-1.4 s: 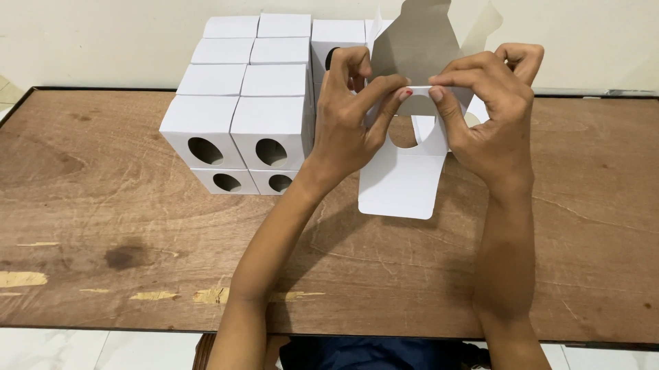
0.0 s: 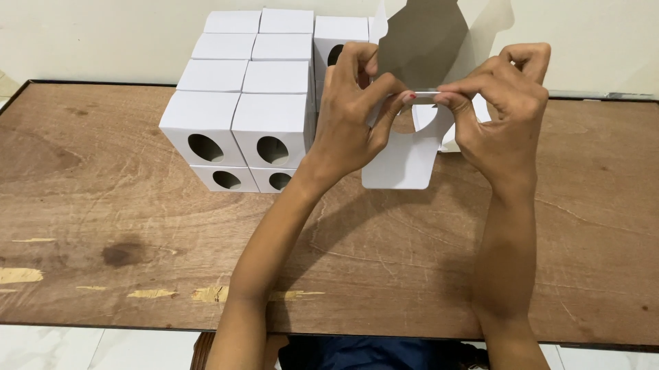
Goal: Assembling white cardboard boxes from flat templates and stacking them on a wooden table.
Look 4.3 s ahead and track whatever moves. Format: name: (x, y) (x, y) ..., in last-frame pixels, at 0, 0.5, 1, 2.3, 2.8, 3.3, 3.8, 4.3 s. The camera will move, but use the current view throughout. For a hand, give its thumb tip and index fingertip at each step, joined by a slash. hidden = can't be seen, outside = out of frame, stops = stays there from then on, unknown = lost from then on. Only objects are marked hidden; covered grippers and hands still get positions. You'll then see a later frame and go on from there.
white cardboard box template with round hole: (417, 90) (419, 93) (421, 90) (417, 89) (433, 84) (419, 85) (434, 90) (438, 92)
left hand: (409, 92)/(397, 96) (407, 96)/(389, 97) (397, 90)/(376, 101) (418, 129)/(378, 28) (411, 134)/(387, 36) (411, 126)/(376, 22) (411, 145)/(417, 65) (409, 162)/(423, 71)
right hand: (433, 82)/(441, 89) (456, 75)/(456, 74) (457, 80)/(454, 92) (427, 92)/(434, 107) (489, 53)/(551, 7) (477, 65)/(460, 72) (455, 68)/(459, 81) (482, 51)/(481, 42)

